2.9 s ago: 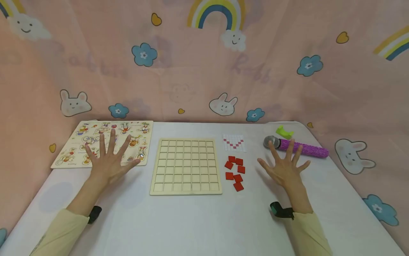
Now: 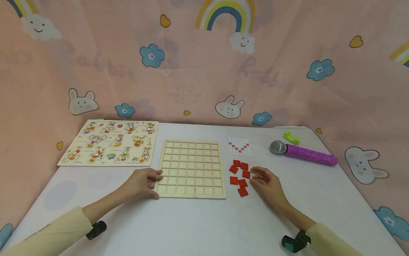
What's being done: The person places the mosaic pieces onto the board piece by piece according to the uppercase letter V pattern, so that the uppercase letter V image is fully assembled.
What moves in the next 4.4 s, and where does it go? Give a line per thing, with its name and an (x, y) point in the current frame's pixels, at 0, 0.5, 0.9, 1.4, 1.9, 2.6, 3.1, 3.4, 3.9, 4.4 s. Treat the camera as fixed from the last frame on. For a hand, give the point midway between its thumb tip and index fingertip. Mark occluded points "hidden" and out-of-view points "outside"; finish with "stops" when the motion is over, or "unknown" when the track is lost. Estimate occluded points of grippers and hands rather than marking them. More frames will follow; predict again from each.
red square mosaic tile: (246, 174) (246, 175) (246, 175) (247, 174) (244, 172) (225, 174) (211, 175) (204, 177) (196, 180) (193, 181)
right hand: (256, 173) (254, 174) (255, 173) (257, 173) (256, 170) (236, 171) (222, 173) (214, 174) (206, 177) (203, 178)

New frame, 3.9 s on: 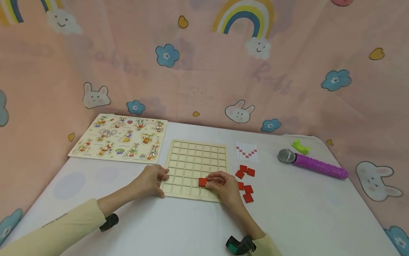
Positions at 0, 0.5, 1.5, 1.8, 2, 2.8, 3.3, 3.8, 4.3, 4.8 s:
red square mosaic tile: (251, 172) (251, 172) (251, 172) (251, 172) (251, 172) (252, 172) (247, 167) (232, 167) (215, 168) (200, 171)
right hand: (212, 180) (210, 180) (207, 180) (222, 171) (239, 165) (260, 170) (255, 165) (240, 166) (222, 166) (207, 169)

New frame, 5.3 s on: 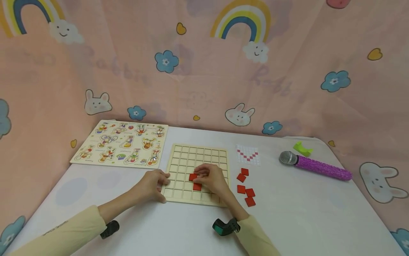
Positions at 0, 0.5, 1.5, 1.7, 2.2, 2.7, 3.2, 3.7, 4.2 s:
red square mosaic tile: (250, 193) (250, 193) (250, 193) (250, 193) (250, 193) (250, 193) (250, 187) (242, 180) (230, 177)
right hand: (200, 175) (199, 174) (228, 170) (238, 171) (258, 181) (259, 190) (258, 185) (251, 178) (240, 174)

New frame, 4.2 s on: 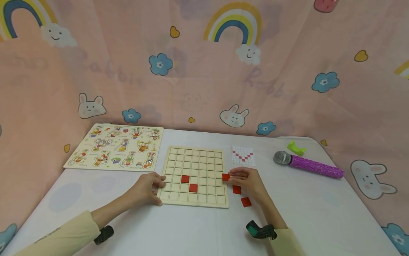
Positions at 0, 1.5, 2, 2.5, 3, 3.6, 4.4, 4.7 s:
red square mosaic tile: (226, 177) (199, 171) (190, 171) (182, 171) (179, 171) stops
right hand: (235, 175) (208, 168) (198, 168) (191, 169) (187, 168) (188, 167) (212, 165) (228, 168)

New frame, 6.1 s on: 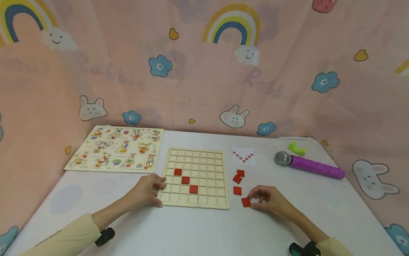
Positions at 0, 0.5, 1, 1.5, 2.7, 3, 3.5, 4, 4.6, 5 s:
red square mosaic tile: (246, 202) (246, 196) (236, 185) (224, 177) (193, 166) (186, 165) (178, 165) (173, 164) stops
right hand: (254, 199) (254, 192) (245, 184) (233, 176) (201, 165) (195, 163) (187, 162) (182, 162) (182, 161) (196, 160)

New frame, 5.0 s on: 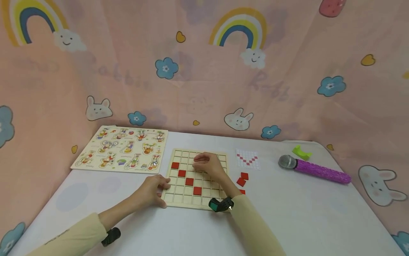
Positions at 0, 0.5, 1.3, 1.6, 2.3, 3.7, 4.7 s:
red square mosaic tile: (245, 176) (245, 176) (244, 176) (244, 175) (244, 175) (241, 181) (227, 184)
right hand: (200, 161) (236, 161) (252, 175) (253, 174) (253, 173) (251, 179) (235, 181)

